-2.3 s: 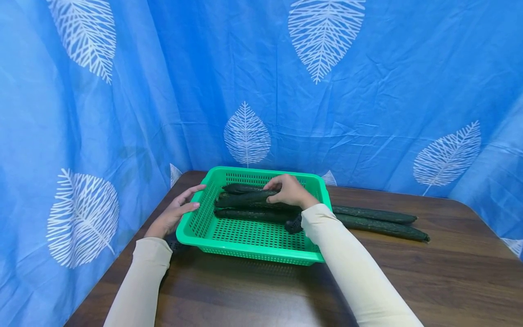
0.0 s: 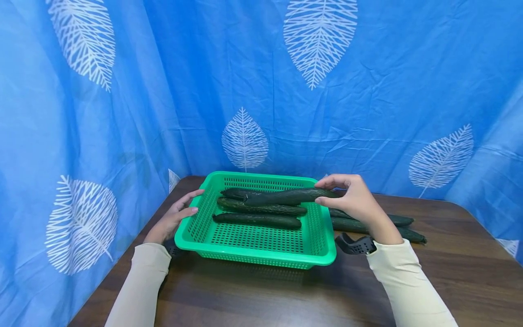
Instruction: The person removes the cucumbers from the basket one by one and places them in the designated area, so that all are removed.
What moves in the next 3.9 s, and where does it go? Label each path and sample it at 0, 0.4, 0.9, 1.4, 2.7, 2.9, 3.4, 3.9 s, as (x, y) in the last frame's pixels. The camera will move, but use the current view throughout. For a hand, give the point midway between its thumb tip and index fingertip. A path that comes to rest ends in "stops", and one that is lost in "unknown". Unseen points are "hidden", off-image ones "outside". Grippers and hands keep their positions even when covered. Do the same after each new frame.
dark green cucumber: (293, 196) (308, 205) (330, 212) (349, 219) (389, 220) (383, 224) (368, 226) (359, 231)
right hand: (318, 193) (335, 203) (357, 212) (375, 220) (412, 222) (404, 225) (386, 228) (374, 233)

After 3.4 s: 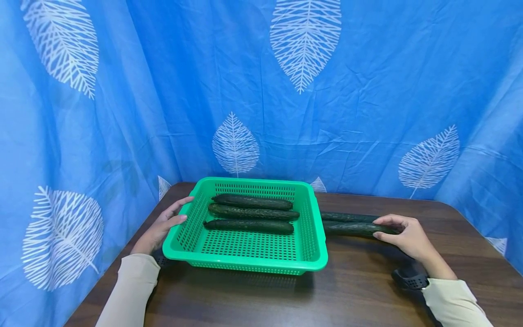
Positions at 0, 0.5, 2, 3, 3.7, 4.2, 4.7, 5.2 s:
dark green cucumber: (360, 228) (351, 233) (355, 239) (361, 241) stops
right hand: (377, 230) (366, 235) (367, 233) (340, 214) (314, 202) (293, 197) (278, 198) (265, 205)

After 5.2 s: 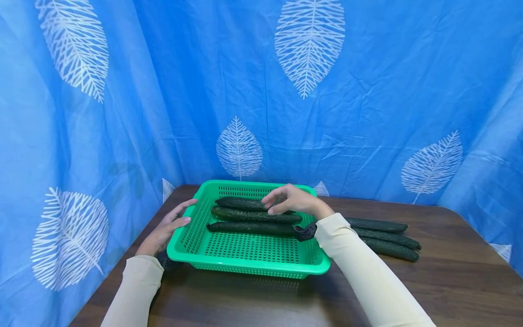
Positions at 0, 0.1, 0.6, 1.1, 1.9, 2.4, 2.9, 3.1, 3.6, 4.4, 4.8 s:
dark green cucumber: (252, 228) (252, 228) (252, 228) (252, 228) (252, 228) (251, 230) (251, 224) (251, 217) (253, 212) (251, 198) (254, 195)
right hand: (268, 208) (266, 210) (260, 212) (255, 215) (260, 227) (260, 234) (259, 226) (258, 219) (260, 210) (263, 196) (271, 192)

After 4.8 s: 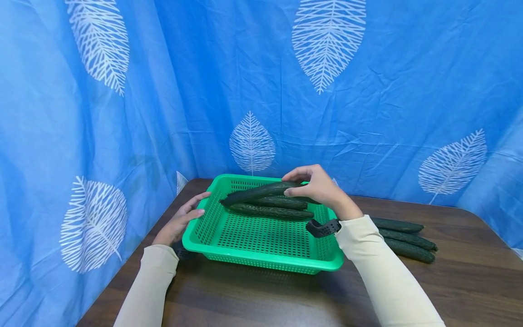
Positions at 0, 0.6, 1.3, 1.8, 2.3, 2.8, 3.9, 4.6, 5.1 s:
dark green cucumber: (268, 190) (289, 191) (315, 205) (334, 220) (351, 227) (371, 227) (401, 232) (388, 242) (382, 246)
right hand: (285, 187) (314, 189) (338, 205) (353, 221) (372, 229) (392, 230) (419, 236) (401, 245) (391, 252)

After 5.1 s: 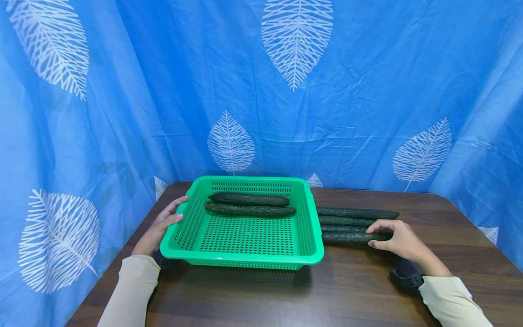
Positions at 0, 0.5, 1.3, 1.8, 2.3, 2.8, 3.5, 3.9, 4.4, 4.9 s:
dark green cucumber: (355, 238) (352, 240) (346, 244) stops
right hand: (370, 241) (367, 245) (360, 231) (347, 223) (329, 215) (306, 204) (281, 190) (270, 189) (260, 189) (254, 186)

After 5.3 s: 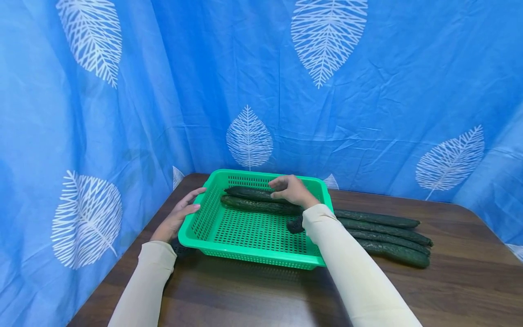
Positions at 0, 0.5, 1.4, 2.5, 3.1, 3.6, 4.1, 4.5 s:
dark green cucumber: (264, 195) (264, 197) (262, 195) (257, 187) (267, 187) (290, 197) (312, 207) (328, 216)
right hand: (271, 190) (270, 197) (268, 195) (270, 188) (287, 189) (313, 198) (334, 209) (349, 219)

